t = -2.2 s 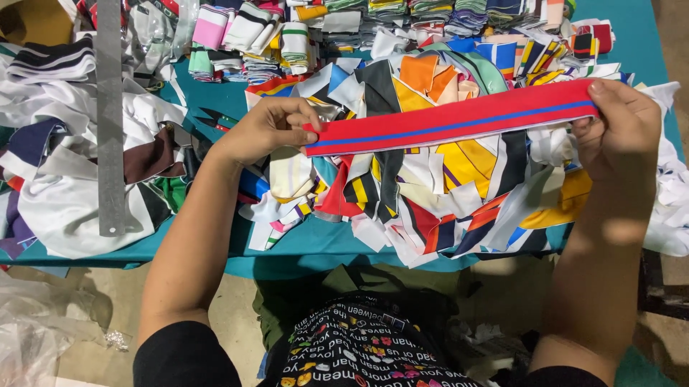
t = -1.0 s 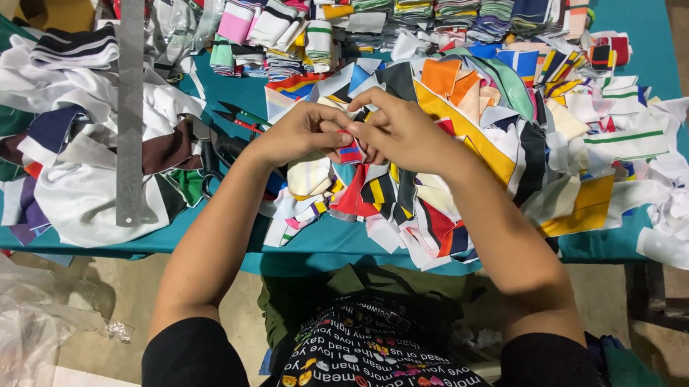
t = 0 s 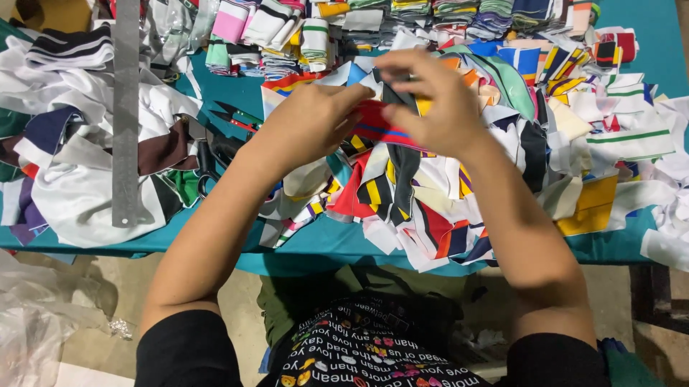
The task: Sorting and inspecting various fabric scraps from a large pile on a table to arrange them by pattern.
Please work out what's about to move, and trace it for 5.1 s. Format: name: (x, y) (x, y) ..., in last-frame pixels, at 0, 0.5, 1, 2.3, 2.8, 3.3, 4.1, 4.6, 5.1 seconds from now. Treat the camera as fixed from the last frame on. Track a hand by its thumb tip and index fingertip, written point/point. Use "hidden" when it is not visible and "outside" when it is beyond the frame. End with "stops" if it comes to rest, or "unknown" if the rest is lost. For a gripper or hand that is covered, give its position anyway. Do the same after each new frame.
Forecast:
red fabric strip with blue stripe: (382, 124) (365, 111) (369, 108) (364, 113) (362, 108) (361, 110) (382, 118) (381, 125) (405, 151)
left hand: (357, 124)/(366, 100) (359, 106)/(356, 78) (355, 103)/(361, 98) (354, 100)/(359, 99) (352, 98)/(359, 97) (354, 98)/(358, 99) (369, 113)/(375, 110) (335, 82)/(342, 76) (368, 145)/(376, 128)
right hand: (384, 109)/(376, 63) (360, 102)/(359, 97) (372, 96)/(370, 94) (349, 122)/(364, 108) (372, 94)/(367, 99) (367, 101)/(361, 103) (366, 128)/(363, 111) (393, 153)/(392, 135) (450, 148)/(442, 141)

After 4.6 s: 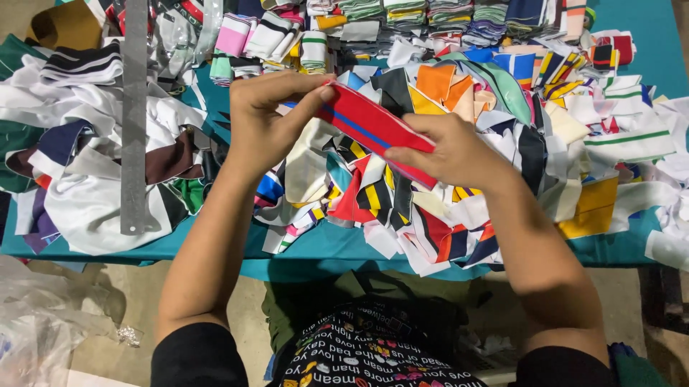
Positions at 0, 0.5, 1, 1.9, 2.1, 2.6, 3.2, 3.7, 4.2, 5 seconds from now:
red fabric strip with blue stripe: (377, 130) (402, 155) (404, 160) (398, 162) (400, 159) (418, 161) (428, 149) (396, 163) (388, 163) (389, 147)
left hand: (332, 90)/(338, 84) (365, 150)/(373, 134) (363, 167)/(373, 154) (368, 164)/(375, 154) (363, 161)/(371, 153) (365, 168)/(373, 147) (381, 172)/(401, 162) (383, 133)/(397, 155) (382, 151)/(391, 158) (372, 149)/(378, 148)
right hand: (389, 158)/(389, 140) (447, 151)/(439, 145) (440, 158)/(437, 149) (435, 162)/(430, 161) (440, 158)/(436, 155) (467, 161)/(458, 148) (483, 118)/(475, 114) (426, 137)/(419, 125) (404, 177)/(410, 156) (384, 152)/(385, 140)

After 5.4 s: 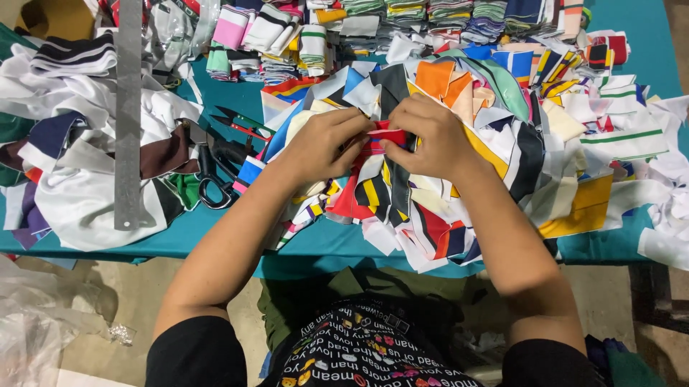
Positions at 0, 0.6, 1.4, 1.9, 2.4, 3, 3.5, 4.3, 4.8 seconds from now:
left hand: (367, 139)/(372, 136) (366, 141)/(369, 131) (364, 136)/(368, 125) (364, 136)/(368, 124) (370, 144)/(379, 127) (378, 147)/(385, 131) (371, 147)/(384, 130) (371, 144)/(380, 135) (378, 146)/(389, 130)
right hand: (382, 139)/(393, 138) (383, 138)/(397, 137) (398, 127)/(406, 129) (403, 128)/(403, 125) (398, 134)/(388, 122) (408, 130)/(386, 114) (392, 141)/(376, 118) (378, 140)/(378, 121) (383, 141)/(385, 132)

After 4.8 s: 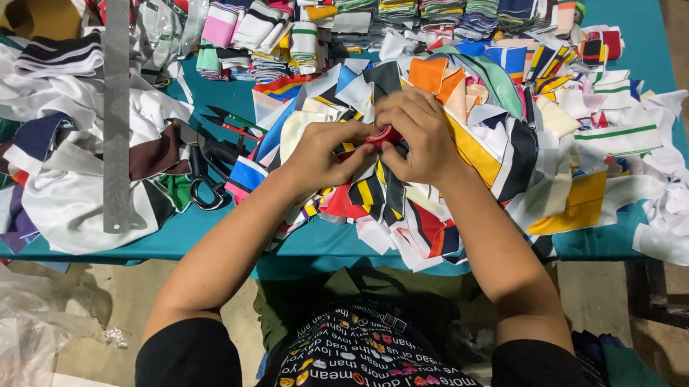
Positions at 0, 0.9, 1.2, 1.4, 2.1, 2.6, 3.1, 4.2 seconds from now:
red fabric strip with blue stripe: (384, 135) (376, 136) (382, 131) (385, 126) (391, 118) (389, 122) (390, 116) (383, 123)
left hand: (371, 145)/(382, 128) (369, 134)/(378, 126) (373, 134)/(383, 117) (387, 133)/(395, 116) (376, 130)/(388, 120) (382, 137)/(397, 128) (382, 141)/(393, 130) (371, 121)/(379, 113)
right hand: (376, 139)/(378, 131) (393, 129)/(381, 127) (400, 124)/(389, 123) (400, 126)/(390, 125) (401, 113)/(396, 106) (399, 106)/(399, 97) (404, 94)/(403, 89) (388, 114)/(386, 107)

